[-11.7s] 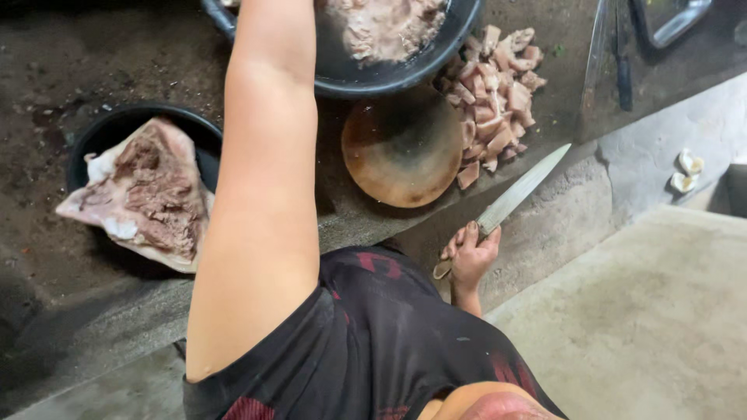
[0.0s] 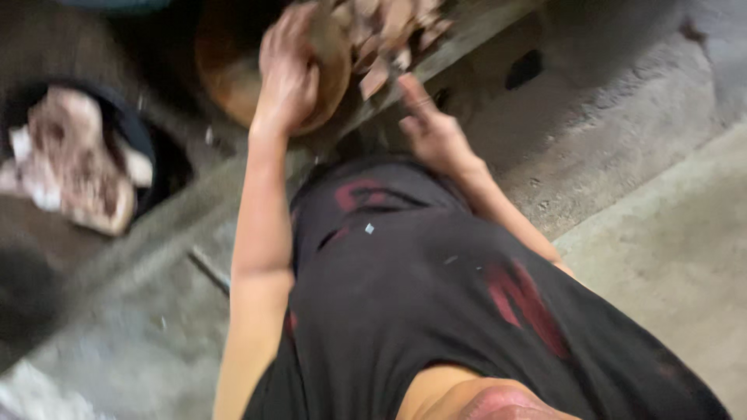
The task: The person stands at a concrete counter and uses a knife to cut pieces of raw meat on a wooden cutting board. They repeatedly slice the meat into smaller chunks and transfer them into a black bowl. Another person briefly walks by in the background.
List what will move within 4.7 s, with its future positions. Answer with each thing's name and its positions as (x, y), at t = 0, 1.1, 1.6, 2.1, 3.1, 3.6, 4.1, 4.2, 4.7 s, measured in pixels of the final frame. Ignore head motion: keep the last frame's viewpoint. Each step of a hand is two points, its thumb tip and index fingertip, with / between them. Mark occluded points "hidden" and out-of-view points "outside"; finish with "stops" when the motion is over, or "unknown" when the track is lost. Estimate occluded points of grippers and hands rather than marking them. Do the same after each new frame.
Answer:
kitchen knife: (393, 70) hidden hidden hidden (313, 92) (301, 88) (303, 91) stops
small slab of meat: (313, 23) (274, 61) (266, 73) (257, 87) (275, 79) (283, 71) (287, 77) (284, 77) (292, 82)
left hand: (312, 67)/(301, 18) (291, 74)/(261, 47) unknown

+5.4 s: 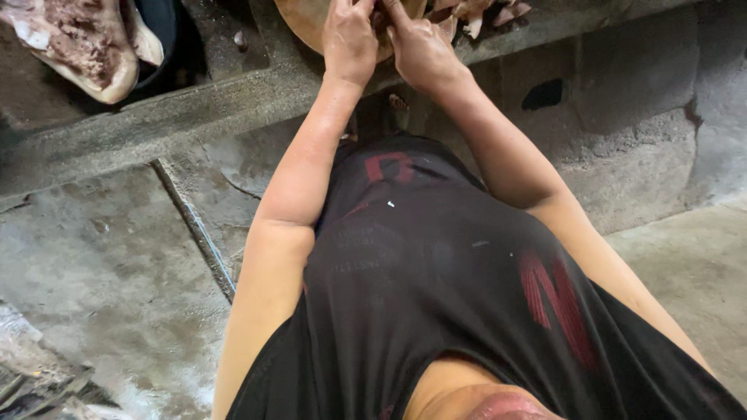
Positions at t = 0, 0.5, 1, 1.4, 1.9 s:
kitchen knife: (396, 23) (390, 30) (381, 23) (373, 18) outside
small slab of meat: (378, 16) (371, 15) (365, 11) (360, 8) outside
left hand: (373, 10)/outside (356, 17)/(364, 2) (356, 19)/(359, 12) (354, 16)/(359, 8) (370, 6)/outside
right hand: (393, 31)/outside (415, 89)/(406, 32) (389, 37)/outside (407, 89)/(397, 30) (397, 53)/outside

